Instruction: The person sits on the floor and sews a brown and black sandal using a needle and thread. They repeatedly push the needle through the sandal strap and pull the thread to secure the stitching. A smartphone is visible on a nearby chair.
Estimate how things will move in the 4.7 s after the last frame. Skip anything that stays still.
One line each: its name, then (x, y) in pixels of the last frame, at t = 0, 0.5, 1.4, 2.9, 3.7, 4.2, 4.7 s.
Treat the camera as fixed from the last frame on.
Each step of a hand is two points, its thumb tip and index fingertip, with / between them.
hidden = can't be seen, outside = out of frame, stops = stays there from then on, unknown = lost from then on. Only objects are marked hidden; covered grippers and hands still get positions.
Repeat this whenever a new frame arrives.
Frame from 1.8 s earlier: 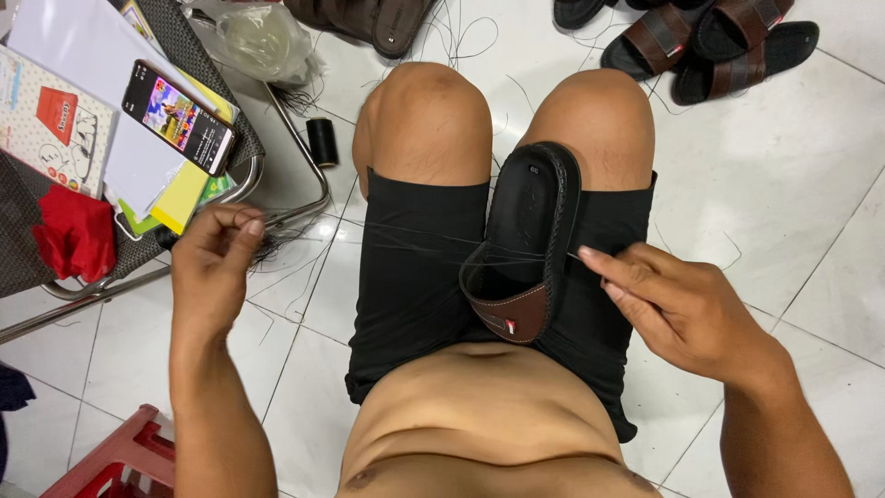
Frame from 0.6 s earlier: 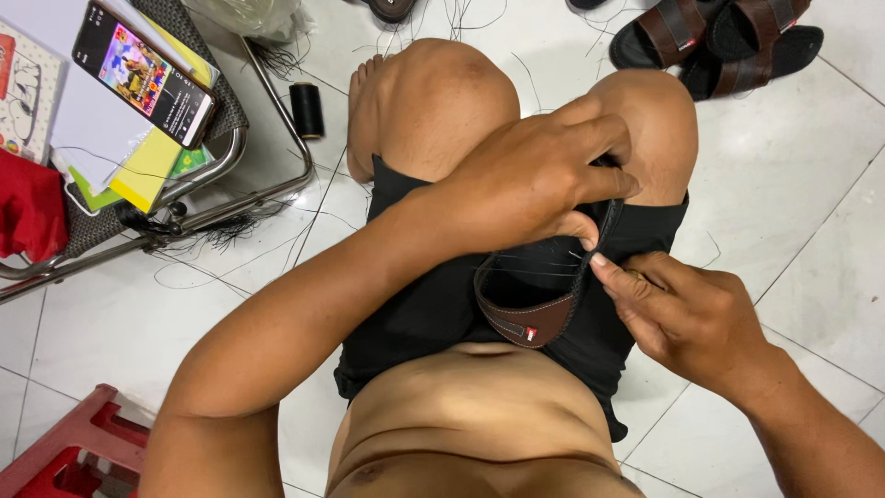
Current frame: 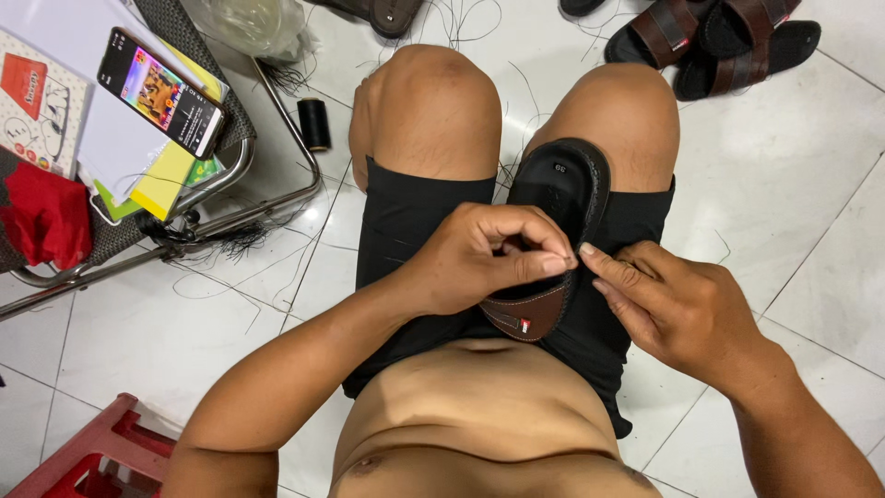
brass-handled sewing awl: (613, 263) (630, 274) (680, 300) hidden (625, 255) (644, 260) (618, 260)
black sewing thread: (570, 260) (572, 256) (540, 256) hidden (563, 258) (446, 249) (527, 250)
left hand: (557, 270)/(564, 268) (554, 290)/(548, 245) (513, 269)/(523, 258) (500, 268)/(502, 220) (562, 272)/(512, 241) (316, 272)/(316, 276) (465, 228)/(468, 180)
right hand: (605, 289)/(587, 256) (657, 313)/(612, 265) (612, 312)/(642, 265) unknown

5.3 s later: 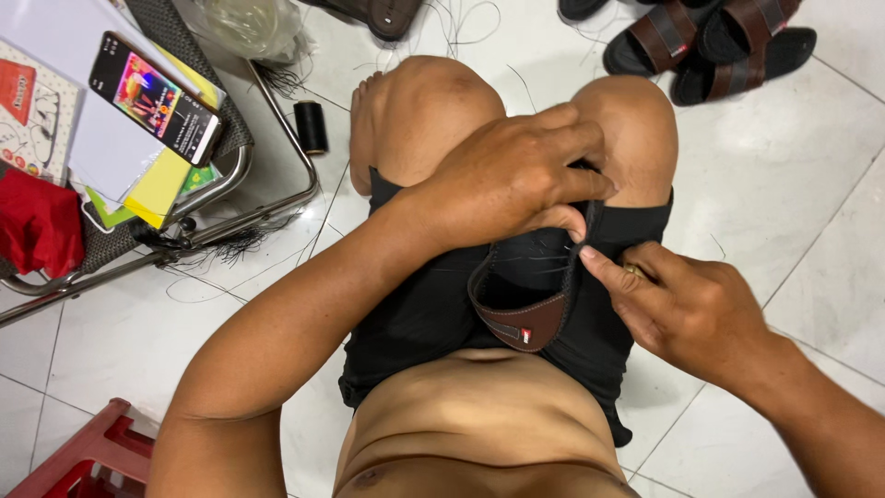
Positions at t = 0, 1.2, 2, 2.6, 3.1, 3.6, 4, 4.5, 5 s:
black sandal with brown strap: (536, 256) (566, 255) (558, 262) (564, 266) (559, 263) (558, 253) (558, 253) (554, 250) (549, 251)
brass-handled sewing awl: (622, 271) (648, 283) (660, 328) (613, 318) (755, 273) (878, 234) (643, 283) (644, 264) (636, 277)
black sewing thread: (528, 264) (587, 278) (590, 291) (560, 296) (736, 272) (711, 218) (590, 263) (571, 256) (427, 240)
left hand: (590, 245)/(611, 192) (580, 300)/(571, 261) (549, 287)/(556, 274) (555, 305)/(558, 299) (556, 270)/(548, 277) (470, 262)/(480, 211) (560, 315)/(589, 264) (577, 280)/(521, 247) (276, 245)/(273, 246)
right hand: (626, 279)/(590, 259) (653, 297)/(622, 274) (622, 343)/(639, 334) (563, 323)/(571, 321) unknown

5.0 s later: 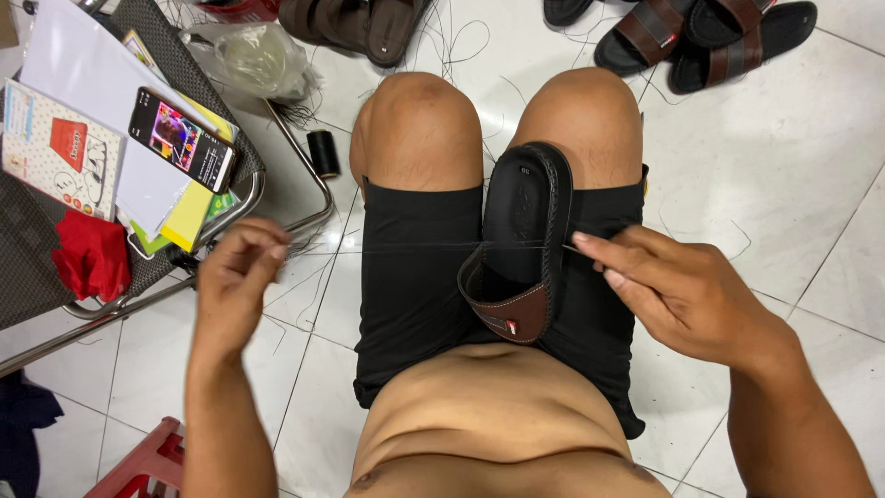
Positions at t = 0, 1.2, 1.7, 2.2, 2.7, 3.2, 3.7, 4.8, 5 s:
brass-handled sewing awl: (603, 260) (598, 241) (609, 246) (629, 253) (719, 263) (616, 257) (643, 262) (615, 243) (600, 258)
black sewing thread: (422, 248) (509, 245) (552, 251) (558, 240) (571, 240) (555, 236) stops
left hand: (282, 258)/(279, 259) (563, 225)/(572, 160) (542, 264)/(548, 261) (543, 281)/(530, 228) (550, 256)/(533, 215) (557, 266)/(540, 218) (555, 264)/(541, 218) (556, 265)/(542, 218) (550, 261)/(545, 212)
right hand: (613, 279)/(582, 242) (609, 257)/(570, 239) (598, 265)/(574, 241) (653, 280)/(601, 244) (776, 247)/(700, 268) (609, 271)/(604, 230) (636, 271)/(635, 223) (613, 252)/(607, 208) (587, 270)/(584, 227)

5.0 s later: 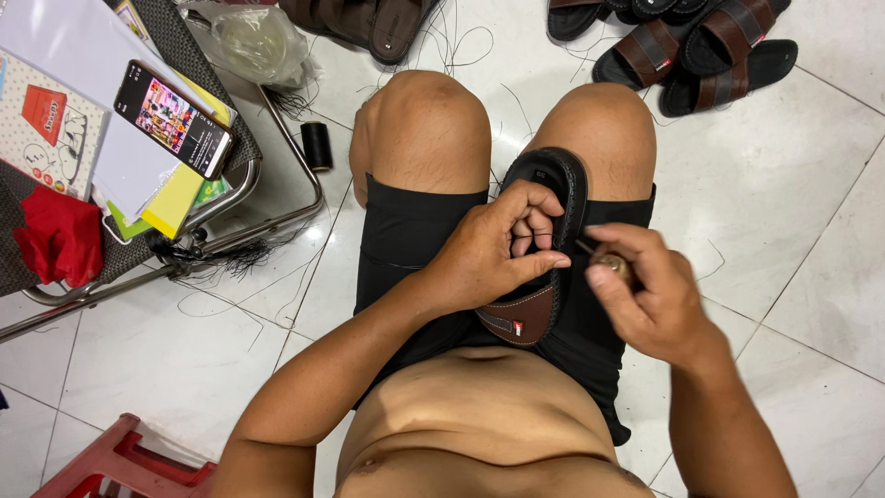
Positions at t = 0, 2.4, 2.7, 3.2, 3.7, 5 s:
black sandal with brown strap: (535, 246) (535, 252) (535, 252) (533, 244) (539, 255) (550, 267)
brass-handled sewing awl: (610, 264) hidden (629, 270) (616, 261) (614, 267) (668, 280)
black sewing thread: (564, 239) hidden (552, 269) (555, 250) (531, 231) (531, 231)
left hand: (559, 264)/(559, 215) (437, 205)/(431, 169) (523, 299)/(514, 303) (551, 250)/(515, 232) (504, 267)/(495, 204) (511, 285)/(498, 197)

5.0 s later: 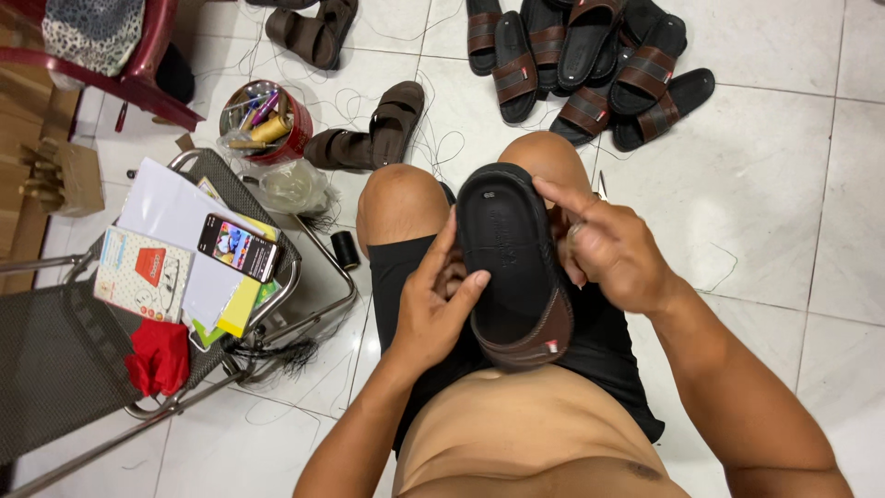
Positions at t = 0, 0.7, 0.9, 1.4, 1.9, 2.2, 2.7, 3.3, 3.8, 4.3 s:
black sandal with brown strap: (512, 266) (497, 286) (506, 281) (506, 281) (506, 281) (509, 279) (509, 275) (516, 267) (512, 271) (509, 269)
brass-handled sewing awl: (577, 238) (520, 265) (581, 236) (592, 228) (553, 256) (556, 255) (579, 256) (565, 251) (559, 253) (568, 258)
black sewing thread: (501, 249) (442, 292) (426, 279) (420, 328) (465, 312) (460, 284) (460, 284) (505, 253) (513, 255) (516, 256)
left hand: (479, 281)/(451, 220) (407, 306)/(409, 299) (361, 327)/(375, 309) (210, 419)/(225, 439) (328, 313)/(318, 289) (502, 240)/(506, 208) (518, 232)/(517, 214) (500, 263)/(497, 270) (514, 269)/(505, 259) (528, 276)/(509, 247)
right hand: (581, 235)/(541, 192) (508, 282)/(504, 209) (552, 268)/(529, 214) (599, 248)/(554, 198) (571, 274)/(530, 252) (574, 271)/(534, 255) (591, 277)/(541, 256) (574, 272)/(539, 253) (563, 270)/(531, 252) (574, 278)/(552, 241)

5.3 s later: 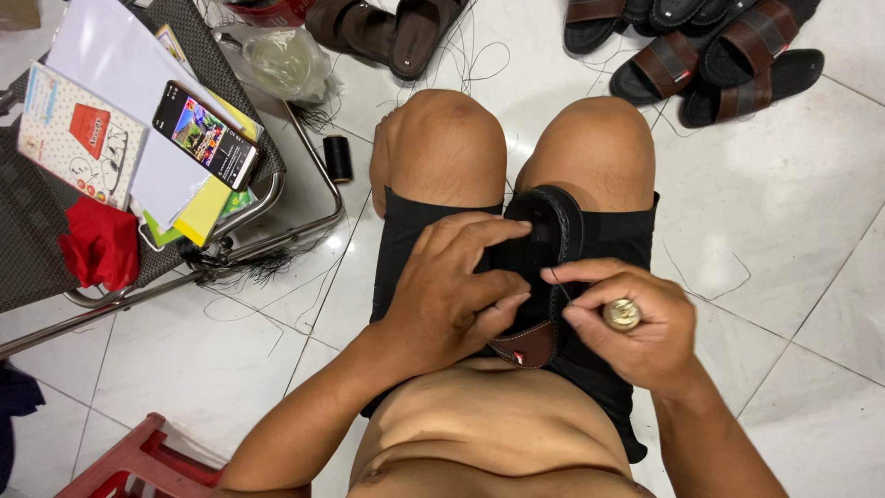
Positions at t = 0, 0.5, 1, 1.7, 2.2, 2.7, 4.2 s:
black sandal with brown strap: (534, 275) (541, 273) (538, 269) (544, 266) stops
brass-handled sewing awl: (618, 313) (740, 275) (851, 241) (637, 281) (671, 311) (618, 276) (627, 267)
black sewing thread: (560, 285) (702, 269) (537, 259) (569, 277) (532, 294) (467, 262) (575, 255)
left hand: (520, 299)/(521, 297) (542, 277)/(540, 275) (467, 249)/(471, 212) (564, 285)/(525, 262) (510, 335)/(505, 330) (355, 224)/(346, 207) (570, 264)/(575, 257)

